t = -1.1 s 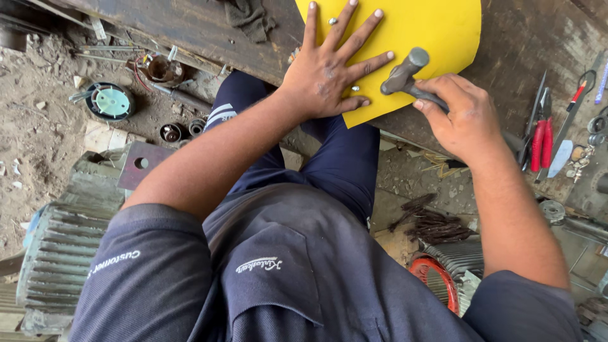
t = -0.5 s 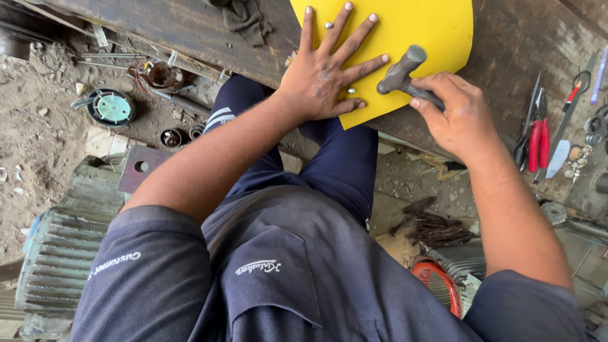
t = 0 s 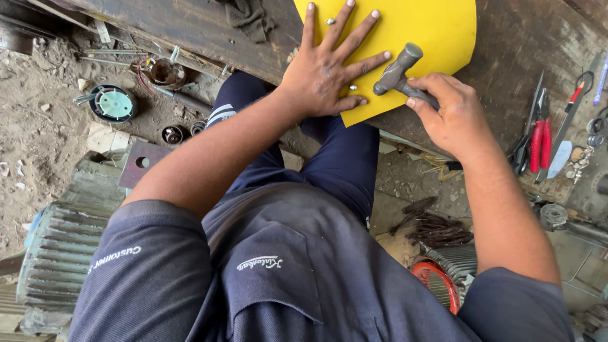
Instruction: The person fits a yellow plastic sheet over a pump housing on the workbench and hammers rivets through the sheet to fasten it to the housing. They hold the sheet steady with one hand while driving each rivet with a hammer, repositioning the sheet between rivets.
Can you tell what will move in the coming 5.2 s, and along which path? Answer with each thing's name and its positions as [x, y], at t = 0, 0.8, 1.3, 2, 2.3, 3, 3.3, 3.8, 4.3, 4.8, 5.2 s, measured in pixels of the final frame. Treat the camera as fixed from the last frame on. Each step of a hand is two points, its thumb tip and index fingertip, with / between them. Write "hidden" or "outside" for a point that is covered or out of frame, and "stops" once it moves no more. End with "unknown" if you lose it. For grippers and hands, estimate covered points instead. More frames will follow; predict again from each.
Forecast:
ball-peen hammer: [406, 82] [427, 111] [412, 92] [395, 107] [397, 107] [392, 109] [392, 109] [393, 109] [390, 106] [393, 108] [432, 104]
yellow plastic sheet: [389, 41] [388, 34] [390, 42] [392, 55] [393, 56] [394, 54] [394, 53] [395, 52] [395, 50] stops
left hand: [366, 105]/[390, 52] [345, 96]/[383, 50] [358, 104]/[396, 67] [352, 111]/[393, 79] [353, 111]/[393, 78] [353, 110]/[395, 77] [352, 112]/[394, 79] stops
right hand: [410, 99]/[413, 84] [423, 130]/[438, 110] [411, 109]/[421, 92] [394, 122]/[402, 111] [396, 121]/[404, 109] [390, 124]/[396, 112] [391, 122]/[398, 111] [392, 123]/[398, 110] [388, 120]/[396, 109] [394, 121]/[399, 110] [425, 123]/[447, 106]

